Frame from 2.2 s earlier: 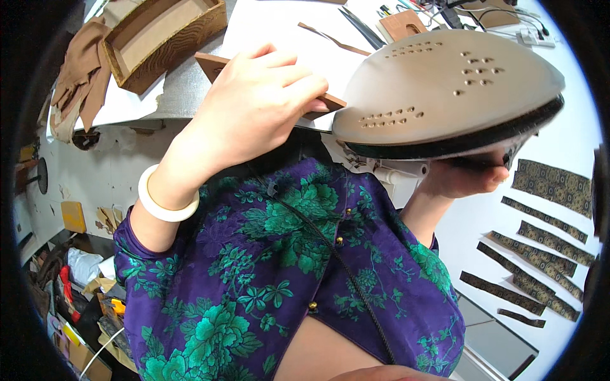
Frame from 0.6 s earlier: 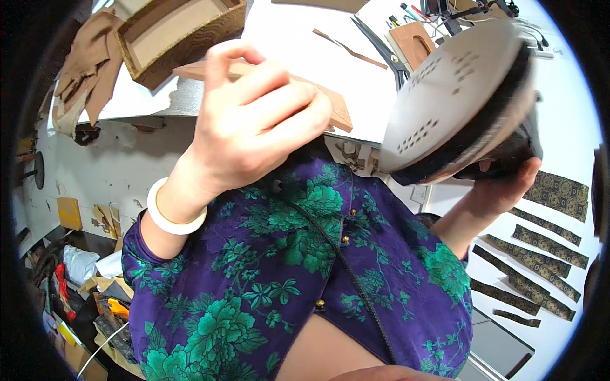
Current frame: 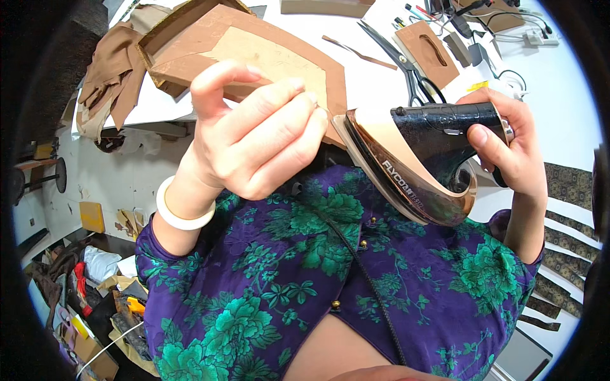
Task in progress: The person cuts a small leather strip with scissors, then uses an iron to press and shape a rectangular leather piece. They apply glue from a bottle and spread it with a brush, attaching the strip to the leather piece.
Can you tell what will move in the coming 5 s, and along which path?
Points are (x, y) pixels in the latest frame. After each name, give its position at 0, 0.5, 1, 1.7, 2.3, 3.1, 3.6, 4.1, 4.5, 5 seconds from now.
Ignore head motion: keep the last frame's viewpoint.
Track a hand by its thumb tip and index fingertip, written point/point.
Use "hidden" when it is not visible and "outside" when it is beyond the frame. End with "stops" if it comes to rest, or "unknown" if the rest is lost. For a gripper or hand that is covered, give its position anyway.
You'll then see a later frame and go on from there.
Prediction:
black and copper clothes iron: (419, 157) (400, 133) (484, 90) (485, 92) (471, 94) (425, 92) (425, 71) (408, 108) (372, 116) (461, 112)
rectangular leather panel with tan center: (257, 69) (255, 61) (267, 72) (274, 70) (273, 183) (299, 201) (288, 186) (283, 192) (271, 195) (240, 77)
left hand: (305, 122)/(315, 115) (302, 102)/(306, 101) (313, 93)/(321, 87) (326, 93)/(328, 86) (255, 123)/(321, 160) (325, 203)/(347, 183) (324, 170)/(336, 138) (303, 157)/(321, 110) (260, 112)/(306, 97) (196, 36)/(218, 35)
right hand: (464, 130)/(457, 118) (446, 93)/(444, 102) (549, 175)/(536, 114) (551, 180)/(536, 109) (540, 153)/(509, 106) (517, 93)/(473, 53) (530, 81)/(475, 31) (463, 161)/(470, 99) (415, 157)/(443, 100) (520, 190)/(503, 126)

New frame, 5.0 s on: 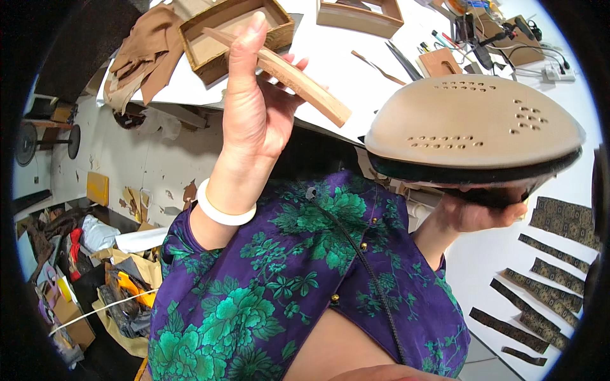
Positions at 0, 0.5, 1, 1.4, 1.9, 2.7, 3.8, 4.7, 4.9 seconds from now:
black and copper clothes iron: (474, 138) (474, 156) (474, 162) (450, 130) (369, 147) (464, 98) (468, 137) (412, 99) (404, 100)
rectangular leather panel with tan center: (281, 74) (296, 73) (292, 74) (274, 65) (276, 55) (266, 52) (260, 101) (254, 80) (277, 78)
left hand: (253, 28)/(266, 32) (291, 34)/(241, 20) (297, 44)/(241, 18) (230, 10)/(245, 12) outside (205, 40)/(249, 18) (249, 134)/(240, 75) (270, 113)/(248, 59) (298, 104)/(281, 56)
right hand: (520, 216)/(511, 154) (501, 254)/(507, 187) (507, 255)/(506, 180) (514, 217)/(501, 147) (430, 151)/(431, 117) (535, 167)/(501, 111) (521, 206)/(517, 146) (437, 124)/(462, 107) (423, 123)/(451, 104)

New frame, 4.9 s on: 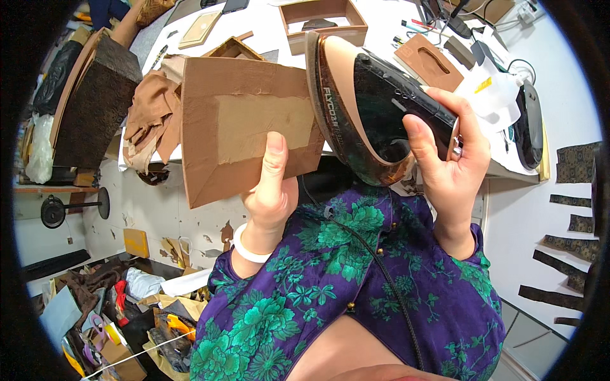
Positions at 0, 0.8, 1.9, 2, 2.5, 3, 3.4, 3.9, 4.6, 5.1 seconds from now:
black and copper clothes iron: (372, 107) (555, 95) (359, 120) (359, 122) (355, 120) (354, 122) (316, 130) stops
rectangular leather panel with tan center: (253, 127) (297, 131) (315, 129) stops
left hand: (277, 143)/(252, 106) (276, 125)/(286, 112) (316, 160)/(301, 128) (317, 162)/(302, 129) (316, 162)/(300, 131) (315, 159)/(300, 130) (285, 150)/(277, 123) (287, 146)/(284, 131) (290, 147)/(284, 133) (291, 150)/(287, 135)
right hand: (396, 122)/(420, 93) (575, 101)/(575, 109) (354, 88)/(338, 64) (357, 89)/(343, 65) (357, 89)/(342, 66) (352, 92)/(339, 66) (305, 97)/(289, 75) (308, 100)/(293, 81) (304, 100)/(294, 80) (307, 98)/(304, 76)

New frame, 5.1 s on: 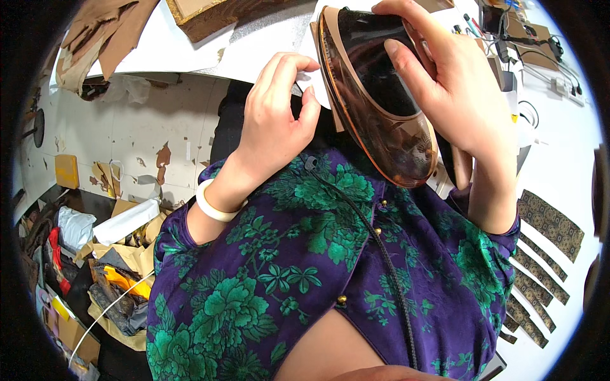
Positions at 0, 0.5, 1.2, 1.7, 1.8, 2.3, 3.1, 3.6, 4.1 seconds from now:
black and copper clothes iron: (381, 95) (446, 109) (426, 106) (430, 105) (428, 104) (423, 86) (415, 85) (409, 82) (400, 86)
rectangular leather panel with tan center: (324, 81) (360, 73) (356, 71) (350, 70) stops
left hand: (308, 89)/(313, 69) (348, 125)/(354, 82) (347, 133)/(350, 86) (347, 139)/(352, 88) (347, 139)/(351, 88) (347, 143)/(352, 89) (347, 143)/(344, 88) (346, 141)/(339, 84) (346, 146)/(337, 87)
right hand: (397, 49)/(396, 18) (471, 77)/(471, 54) (447, 103)/(447, 67) (448, 98)/(452, 66) (445, 101)/(447, 68) (440, 73)/(442, 47) (428, 76)/(428, 43) (421, 71)/(423, 39) (405, 62)/(411, 35)

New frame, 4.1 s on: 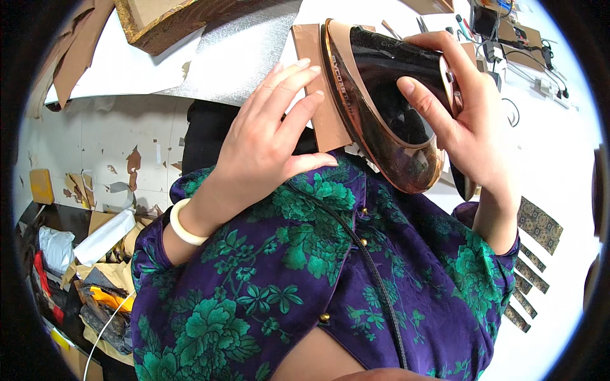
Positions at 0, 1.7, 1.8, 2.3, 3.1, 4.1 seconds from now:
black and copper clothes iron: (389, 103) (389, 105) (393, 103) (404, 99) (407, 111) (402, 116)
left hand: (325, 160)/(315, 97) (311, 147)/(322, 98) (307, 145)/(319, 99) (284, 140)/(299, 89) (311, 156)/(332, 133) (309, 156)/(320, 140)
right hand: (398, 78)/(405, 44) (398, 64)/(414, 40) (393, 69)/(408, 45) (409, 57)/(427, 38) (423, 50)/(422, 25) (423, 52)/(422, 25)

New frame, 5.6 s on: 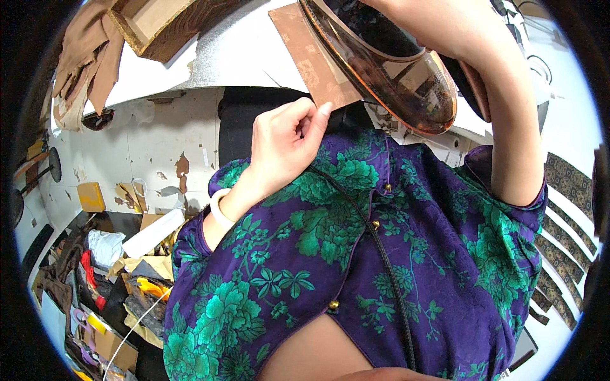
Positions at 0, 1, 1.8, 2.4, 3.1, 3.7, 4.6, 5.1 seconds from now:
black and copper clothes iron: (383, 57) (446, 87) (405, 57) (263, 4) (326, 19) hidden (581, 149) (581, 149)
rectangular leather panel with tan center: (315, 59) (332, 45) (312, 51) stops
thin brown leather strip: hidden (385, 4) (385, 4) (385, 4) (385, 4) (385, 4) (385, 4) (369, 36)
left hand: (321, 108)/(308, 125) (329, 117)/(325, 72) (333, 117)/(327, 73) (320, 109)/(309, 75) (306, 102)/(310, 76) (342, 94)/(343, 21) (317, 82)/(332, 35) (375, 25)/(376, 34)
right hand: outside (452, 64)/(454, 38) (424, 29)/(429, 10) outside outside unknown

